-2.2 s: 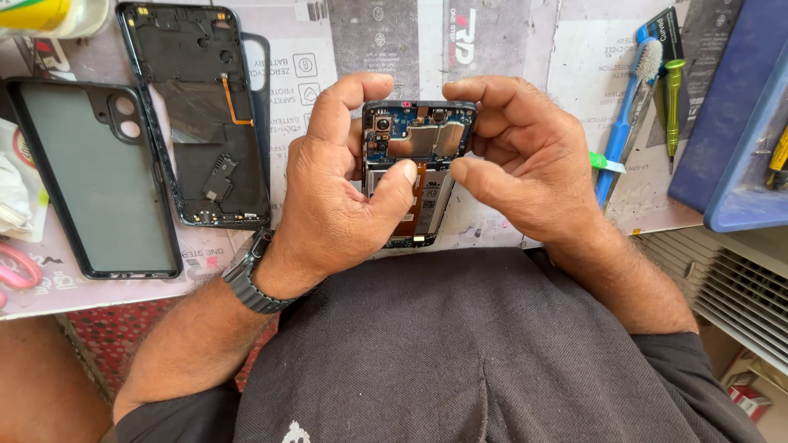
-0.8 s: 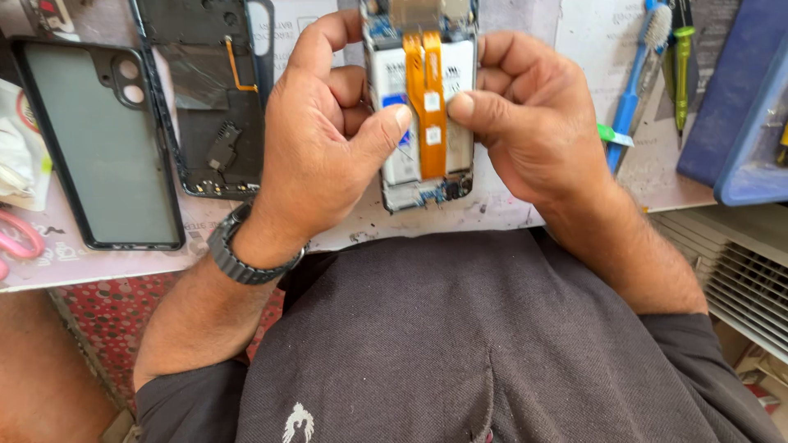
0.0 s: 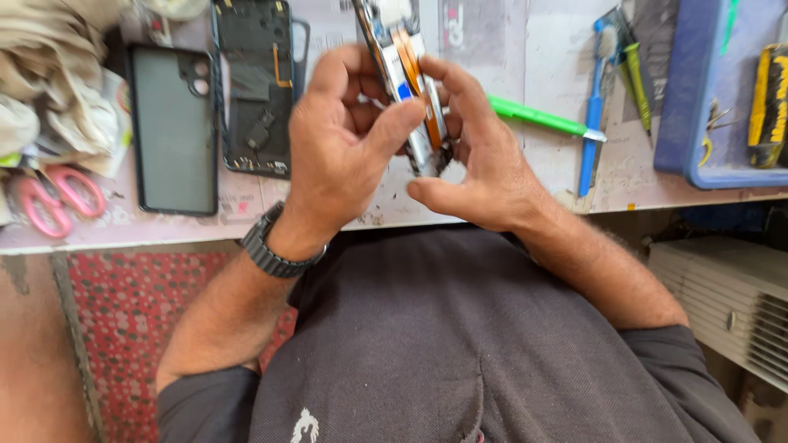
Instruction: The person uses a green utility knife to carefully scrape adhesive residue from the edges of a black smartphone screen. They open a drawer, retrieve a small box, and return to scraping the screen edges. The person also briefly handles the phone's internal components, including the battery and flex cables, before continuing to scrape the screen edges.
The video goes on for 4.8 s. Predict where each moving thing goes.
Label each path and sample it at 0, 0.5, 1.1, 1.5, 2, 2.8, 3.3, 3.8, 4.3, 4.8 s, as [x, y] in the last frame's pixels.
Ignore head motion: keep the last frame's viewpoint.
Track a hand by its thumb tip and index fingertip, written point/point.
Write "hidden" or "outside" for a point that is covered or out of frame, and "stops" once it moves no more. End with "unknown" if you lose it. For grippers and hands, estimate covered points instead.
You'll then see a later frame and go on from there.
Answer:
opened black smartphone: [406, 80] [416, 107] [436, 114] [425, 114] [375, 92] [411, 120] [411, 119] [412, 111] stops
green utility knife: [537, 117] [537, 117] [537, 117] [537, 117] [537, 117] [601, 22] [594, 23] [609, 35] [599, 48] [600, 39]
left hand: [411, 109]/[386, 72] [399, 87]/[363, 18] [424, 89]/[382, 28] [383, 88]/[421, 12] [348, 48]/[404, 33] [406, 67]/[451, 69] [401, 65]/[448, 72] [401, 53]/[454, 65] [399, 49]/[450, 68] [397, 52]/[446, 64]
right hand: [415, 191]/[429, 65] [477, 197]/[417, 115] [506, 184]/[423, 109] [502, 151]/[399, 120] [541, 120]/[539, 88] [520, 40]/[536, 9] [524, 38]/[537, 15] [518, 49]/[541, 17] [517, 53]/[533, 21] [521, 46]/[539, 21]

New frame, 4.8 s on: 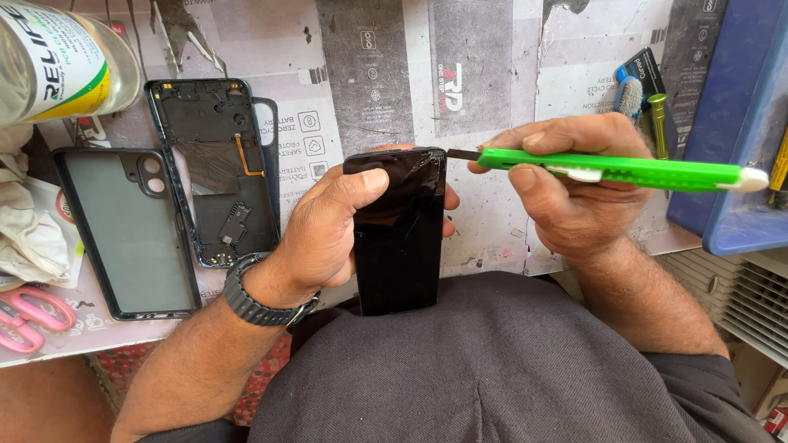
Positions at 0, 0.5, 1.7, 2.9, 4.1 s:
green utility knife: [612, 170] [610, 169] [558, 217] [592, 204] [603, 198]
left hand: [375, 172]/[434, 160] [374, 172]/[429, 161] [385, 168]/[430, 150] [389, 176]/[436, 160] [390, 184]/[442, 168]
right hand: [519, 158]/[541, 138] [522, 159]/[544, 135] [485, 168]/[505, 158] [493, 174]/[506, 166] [490, 170]/[509, 164]

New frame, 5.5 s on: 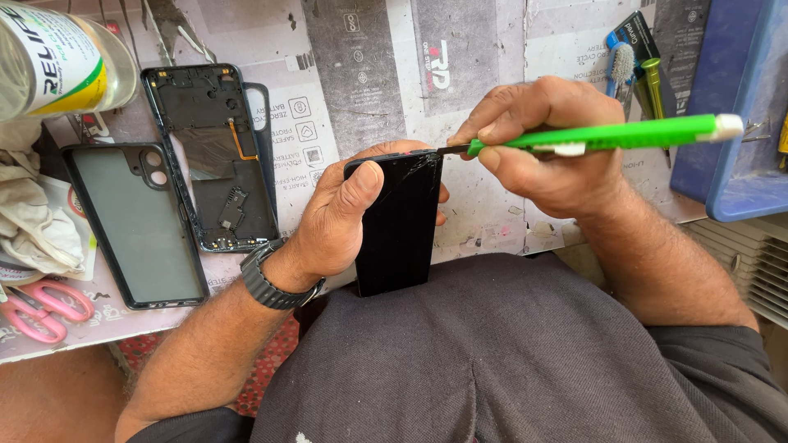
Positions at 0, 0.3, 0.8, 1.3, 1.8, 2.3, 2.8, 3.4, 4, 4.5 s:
opened black smartphone: [396, 223] [399, 221] [399, 222] [398, 228] [397, 226] [399, 226] [398, 224] [399, 222] [409, 212] [412, 211]
green utility knife: [593, 137] [596, 138] [584, 155] [577, 138] [575, 106] [557, 96] [593, 125] [587, 161] [592, 151] [584, 155]
left hand: [369, 172]/[433, 157] [369, 171]/[431, 155] [362, 163]/[433, 157] [359, 165]/[436, 163] [357, 163]/[437, 163] [358, 166]/[436, 164] [359, 166]/[436, 162] [353, 163]/[433, 163] [394, 183]/[426, 138] [413, 177]/[413, 137]
right hand: [485, 143]/[495, 134] [484, 141]/[497, 135] [486, 154]/[495, 141] [486, 150]/[496, 140] [487, 133]/[494, 134] [487, 127]/[490, 125] [489, 139]/[498, 137] [488, 154]/[500, 144] [491, 148]/[507, 146] [482, 154]/[496, 146]

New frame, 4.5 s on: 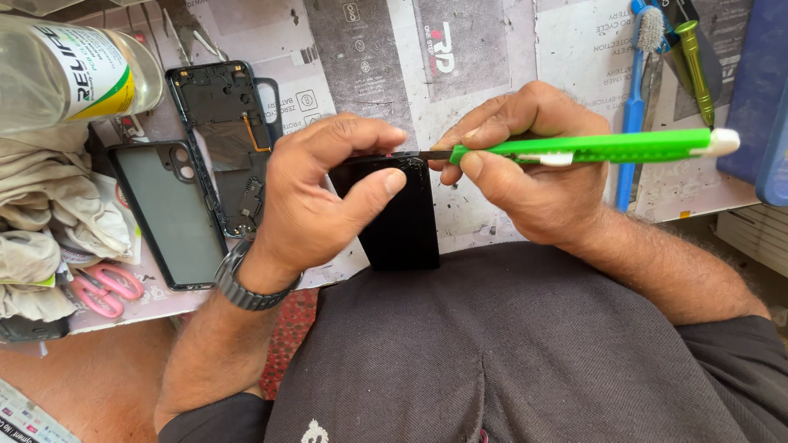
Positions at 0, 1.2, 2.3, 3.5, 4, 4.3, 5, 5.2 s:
green utility knife: [581, 149] [575, 124] [535, 93] [567, 130] [535, 100] [527, 96] [574, 165] [577, 167]
left hand: [398, 179]/[394, 138] [398, 170]/[401, 153] [395, 171]/[413, 162] [391, 170]/[397, 155] [387, 176]/[395, 156] [387, 172]/[395, 162] [381, 174]/[397, 153] [382, 174]/[394, 153]
right hand: [469, 151]/[482, 143] [469, 142]/[479, 139] [467, 127]/[475, 127] [466, 145]/[481, 144] [465, 131]/[473, 127] [465, 131]/[468, 126] [469, 156]/[482, 140] [468, 155]/[481, 139]

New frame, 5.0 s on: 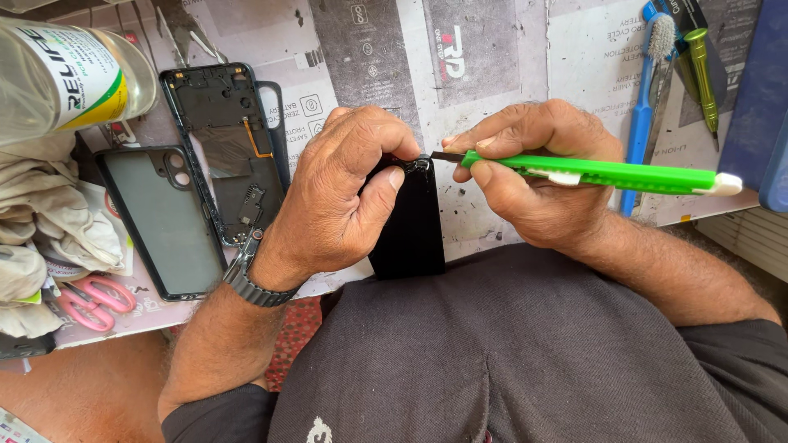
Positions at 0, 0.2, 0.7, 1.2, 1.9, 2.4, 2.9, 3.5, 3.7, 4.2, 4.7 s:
green utility knife: [589, 171] [593, 174] [550, 242] [581, 135] [577, 122] [573, 111] [580, 128] [577, 169] [575, 178] [572, 130] [571, 125]
right hand: [481, 160]/[496, 145] [480, 159]/[495, 144] [455, 187]/[474, 171] [477, 147]/[489, 143] [475, 149]/[487, 141] [471, 152]/[480, 140] [471, 160]/[481, 145] [465, 169]/[482, 162] [468, 173]/[480, 167] [470, 157]/[482, 150] [467, 158]/[476, 148]

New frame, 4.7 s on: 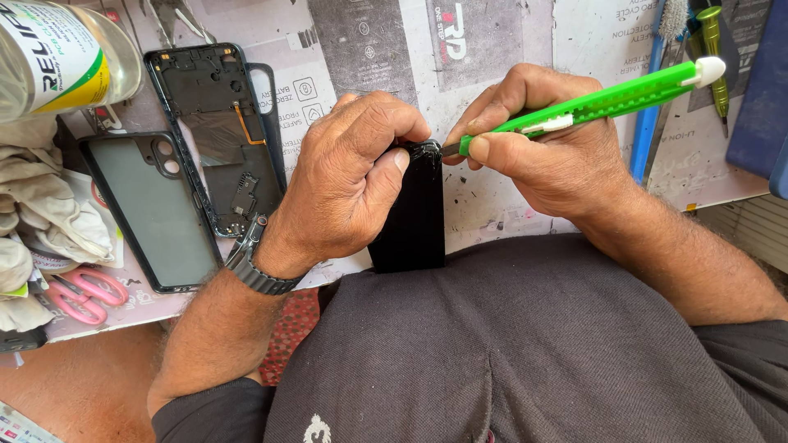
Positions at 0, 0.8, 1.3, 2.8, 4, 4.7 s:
opened black smartphone: [409, 208] [410, 206] [408, 208] [450, 193] [429, 206] [419, 217]
green utility knife: [581, 111] [581, 134] [574, 170] [588, 215] [595, 107] [581, 152]
left hand: [395, 158]/[420, 138] [397, 154]/[420, 140] [393, 155]/[424, 137] [428, 152]/[459, 147] [407, 161]/[429, 124] [401, 164]/[444, 153]
right hand: [471, 146]/[481, 135] [472, 154]/[486, 144] [464, 167]/[485, 152] [482, 170]/[505, 163] [480, 162]/[484, 145] [467, 176]/[481, 158]

